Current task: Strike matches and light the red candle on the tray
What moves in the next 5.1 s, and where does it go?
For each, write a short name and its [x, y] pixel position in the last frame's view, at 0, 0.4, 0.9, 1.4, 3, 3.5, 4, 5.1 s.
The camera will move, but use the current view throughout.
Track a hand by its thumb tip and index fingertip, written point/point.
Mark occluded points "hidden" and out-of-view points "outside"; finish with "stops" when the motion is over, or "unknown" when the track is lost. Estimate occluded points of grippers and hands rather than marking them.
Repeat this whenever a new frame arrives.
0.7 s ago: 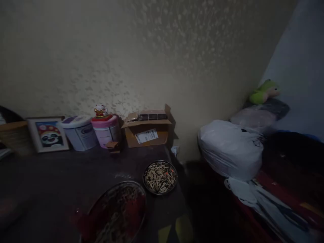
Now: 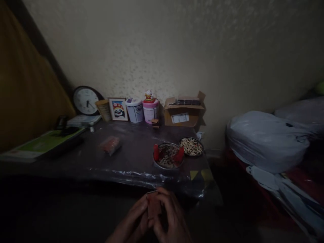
reddish-brown matchbox: [154, 205] [147, 207] [147, 212] [145, 213] [219, 195] hidden hidden hidden
right hand: [158, 216]/[155, 198] [153, 215]/[151, 192] [143, 233]/[147, 199] [144, 231]/[146, 201] [222, 214]/[219, 200] [251, 191]/[251, 190] [188, 220]/[185, 221] [115, 147]/[109, 145]

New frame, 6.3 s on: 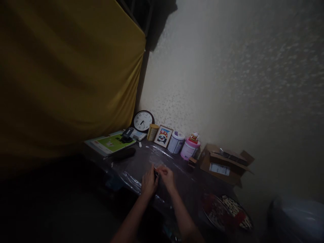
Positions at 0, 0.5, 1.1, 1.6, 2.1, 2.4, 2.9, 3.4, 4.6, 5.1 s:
reddish-brown matchbox: [162, 170] [166, 172] [200, 234] outside outside outside outside outside outside outside
left hand: [157, 177]/[153, 165] [157, 177]/[153, 165] [200, 241]/[199, 219] [198, 241]/[200, 232] [197, 241]/[203, 234] outside/[198, 229] outside/[199, 228] outside/[201, 229] outside/[205, 240] outside/[205, 242]
right hand: [159, 170]/[159, 171] [168, 171]/[171, 171] [207, 242]/[200, 233] outside outside outside outside outside outside outside

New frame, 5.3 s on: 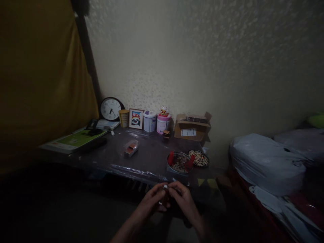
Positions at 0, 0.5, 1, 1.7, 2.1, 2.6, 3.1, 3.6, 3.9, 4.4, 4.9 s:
reddish-brown matchbox: [165, 195] [164, 194] [164, 191] [163, 188] [165, 193] [169, 203] [167, 199] [170, 201] [171, 199] [165, 186] [164, 186]
left hand: [164, 190]/[168, 185] [164, 197]/[165, 183] [165, 196]/[166, 185] [164, 194]/[163, 179] [162, 194]/[166, 186] [162, 210]/[165, 199] [166, 207]/[166, 191] [169, 210]/[170, 192] [169, 207]/[170, 190] [162, 195]/[163, 179] [161, 190]/[162, 180]
right hand: [169, 187]/[168, 189] [165, 190]/[166, 187] [170, 185]/[171, 184] [170, 186]/[170, 190] [172, 187]/[172, 190] [176, 193]/[176, 195] [178, 188]/[179, 190] [176, 190]/[175, 192] [175, 184]/[174, 187] [170, 192]/[171, 177] [167, 193]/[168, 178]

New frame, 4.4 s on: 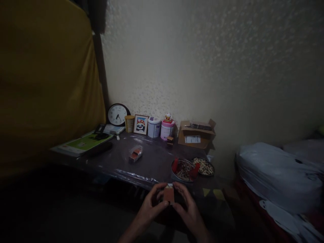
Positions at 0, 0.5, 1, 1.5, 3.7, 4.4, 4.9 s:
reddish-brown matchbox: [169, 194] [169, 195] [169, 190] [167, 190] [156, 182] [155, 179] [153, 178]
wooden matchstick: hidden hidden [179, 188] hidden hidden [182, 173] [179, 166]
left hand: [167, 204]/[167, 187] [166, 199]/[167, 188] [162, 191]/[164, 185] [162, 191]/[163, 185] [154, 183]/[156, 180] [152, 181]/[152, 178] [150, 180]/[151, 177]
right hand: [175, 201]/[175, 185] [172, 202]/[173, 186] [182, 186]/[180, 184] [175, 190]/[172, 190] unknown

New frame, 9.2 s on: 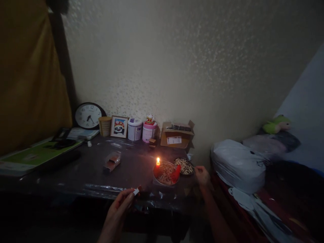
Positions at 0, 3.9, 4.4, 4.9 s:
reddish-brown matchbox: [137, 192] hidden hidden [149, 208]

